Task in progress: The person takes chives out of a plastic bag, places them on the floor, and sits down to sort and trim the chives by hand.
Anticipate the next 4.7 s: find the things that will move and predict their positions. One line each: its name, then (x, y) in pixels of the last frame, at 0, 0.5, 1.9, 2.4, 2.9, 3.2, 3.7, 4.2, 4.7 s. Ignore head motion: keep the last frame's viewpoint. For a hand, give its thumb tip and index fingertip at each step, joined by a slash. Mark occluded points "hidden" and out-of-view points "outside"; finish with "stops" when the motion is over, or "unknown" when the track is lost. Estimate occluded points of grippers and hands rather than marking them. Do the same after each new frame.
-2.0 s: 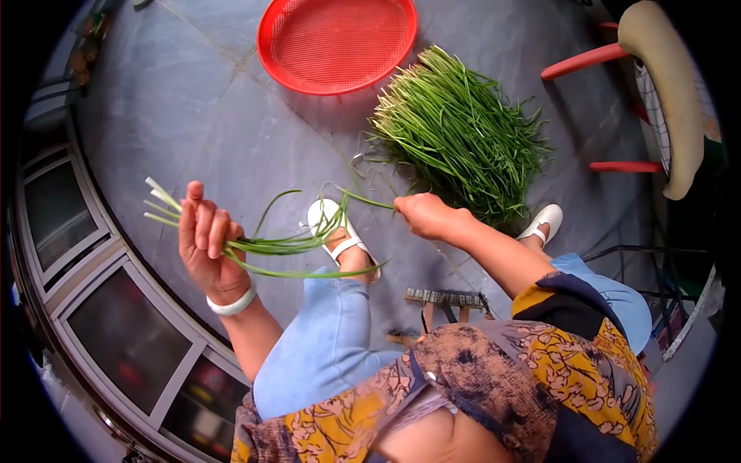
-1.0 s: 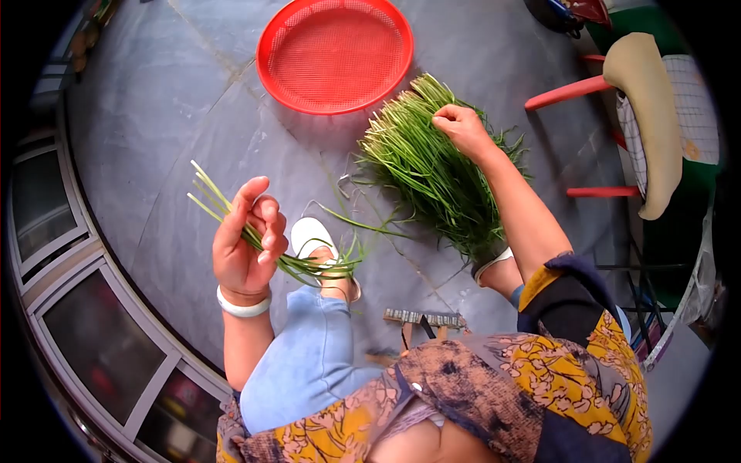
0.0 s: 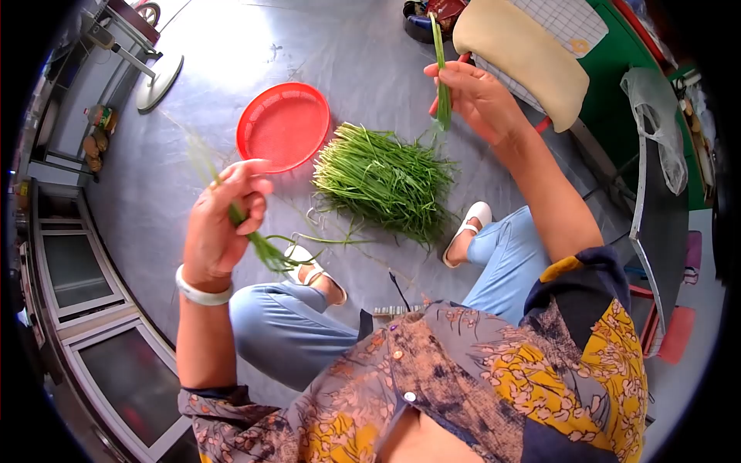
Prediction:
handful of green chives: (241, 220) (356, 202) (362, 199) (357, 200) (371, 197) (360, 197) (321, 203) (321, 213) (301, 232)
few chive stalks: (442, 79) (394, 177) (398, 176) (418, 173) (411, 174) (403, 174) (378, 189) (372, 175) (373, 202)
left hand: (238, 167)/(263, 165) (395, 186)/(390, 177) (384, 174)/(386, 174) (370, 170)/(375, 172) (397, 176)/(400, 174) (386, 175)/(388, 174) (340, 177)/(339, 174) (336, 198)/(335, 199) (310, 211)/(313, 212)
right hand: (440, 75)/(425, 77) (396, 169)/(386, 172) (403, 150)/(398, 158) (407, 143)/(409, 154) (397, 150)/(399, 159) (387, 161)/(385, 168) (349, 183)/(350, 187) (348, 165)/(357, 170) (342, 200)/(351, 201)

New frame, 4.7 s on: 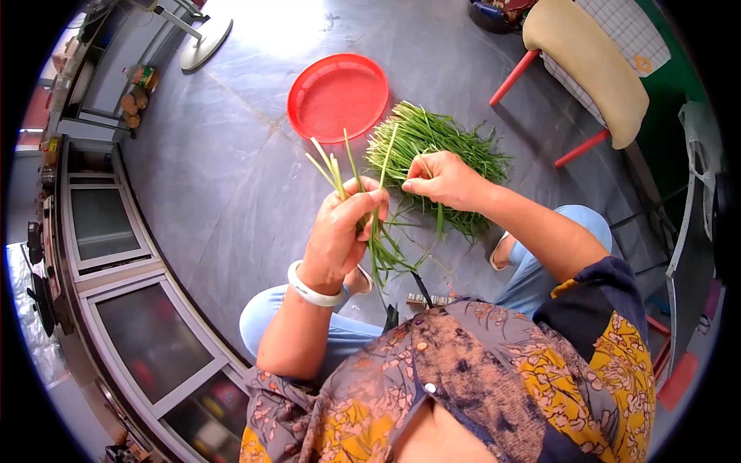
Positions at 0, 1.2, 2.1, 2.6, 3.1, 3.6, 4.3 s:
handful of green chives: (364, 214) (387, 214) (377, 214) (378, 212) (384, 204) (382, 187) (317, 190)
few chive stalks: (437, 191) (447, 187) (447, 181) (446, 185) (433, 173) (417, 158) hidden
left hand: (376, 193)/(379, 195) (400, 187)/(409, 188) (392, 195)/(397, 199) (386, 187)/(399, 188) (389, 166)/(405, 180) (388, 152)/(398, 161) (280, 138)/(309, 142)
right hand: (405, 184)/(414, 186) (415, 168)/(408, 182) (415, 165)/(430, 170) (410, 160)/(404, 175) (407, 159)/(408, 171) (398, 155)/(394, 147) (416, 177)/(423, 180)

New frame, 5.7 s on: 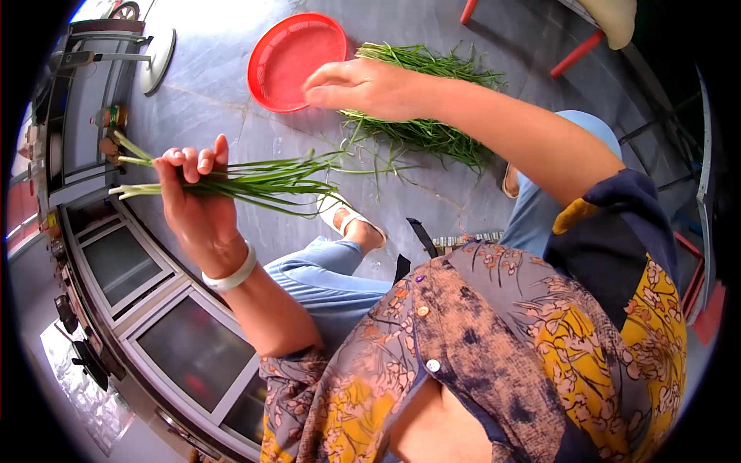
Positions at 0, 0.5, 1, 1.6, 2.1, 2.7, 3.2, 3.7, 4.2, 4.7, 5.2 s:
handful of green chives: (229, 183) (232, 170) (236, 200) (235, 199) (185, 165) (229, 153) (273, 154) (272, 153) (280, 144) stops
single chive stalk: hidden hidden hidden hidden hidden hidden hidden hidden (314, 101) (298, 122) (296, 119)
left hand: (154, 164)/(178, 162) (148, 150)/(165, 149) (135, 209)/(147, 205) (134, 209)/(149, 202) (89, 167)/(111, 162) (180, 138)/(192, 133) (254, 120)/(268, 111) (260, 123)/(272, 116) (287, 120)/(295, 120) (287, 123)/(298, 122) (294, 123)/(303, 125)
right hand: (314, 99)/(312, 97) (279, 169)/(291, 199) (339, 185)/(342, 203) (389, 179)/(400, 192) (364, 127)/(365, 139) (363, 181)/(364, 173) (349, 123)/(363, 120) (354, 89)/(356, 88) (306, 81)/(307, 83) (293, 91)/(298, 94) (290, 99)/(290, 103)

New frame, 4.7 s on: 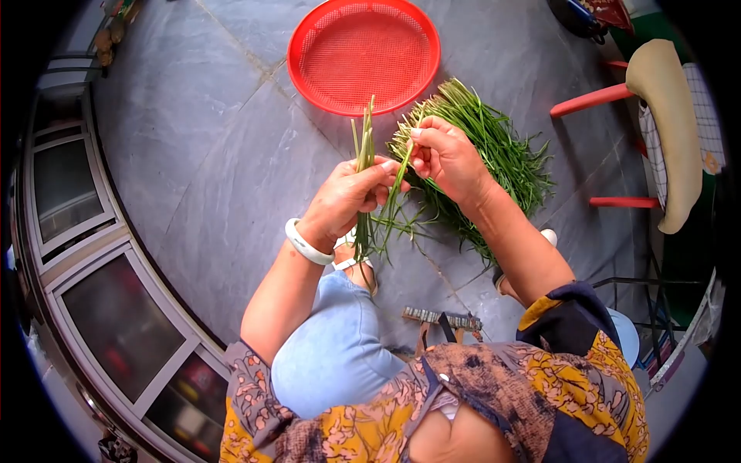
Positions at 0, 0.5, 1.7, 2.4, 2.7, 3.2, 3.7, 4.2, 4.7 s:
handful of green chives: (365, 188) (371, 185) (315, 200) (336, 189) (341, 195) (341, 194) (329, 199) (317, 203) (304, 190)
single chive stalk: (402, 171) (406, 168) (335, 183) (363, 177) (361, 185) (362, 183) (340, 184) (313, 189) (300, 173)
left hand: (391, 167)/(402, 171) (400, 173)/(407, 179) (328, 180)/(335, 184) (364, 177)/(366, 183) (362, 181)/(366, 190) (362, 176)/(367, 190) (339, 167)/(347, 180) (297, 148)/(310, 153) (272, 145)/(283, 148)
right hand: (417, 130)/(418, 136) (412, 139)/(407, 143) (369, 200)/(382, 189) (363, 159)/(360, 169) (373, 164)/(365, 177) (377, 159)/(371, 171) (392, 152)/(394, 162) (407, 186)/(400, 180) (365, 220)/(362, 236)

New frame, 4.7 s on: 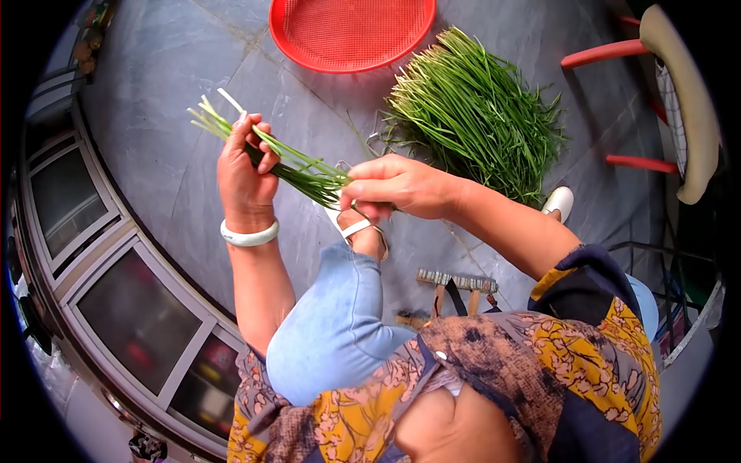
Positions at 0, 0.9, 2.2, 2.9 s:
handful of green chives: (278, 162) (246, 163) (325, 162) (359, 150)
single chive stalk: (276, 142) (240, 138) hidden hidden
left hand: (241, 117)/(253, 118) (195, 127)/(210, 127) (331, 117)/(339, 120) (397, 142)/(391, 139)
right hand: (349, 190)/(348, 208) (404, 186)/(404, 195) (411, 122)/(417, 116) (393, 119)/(393, 122)

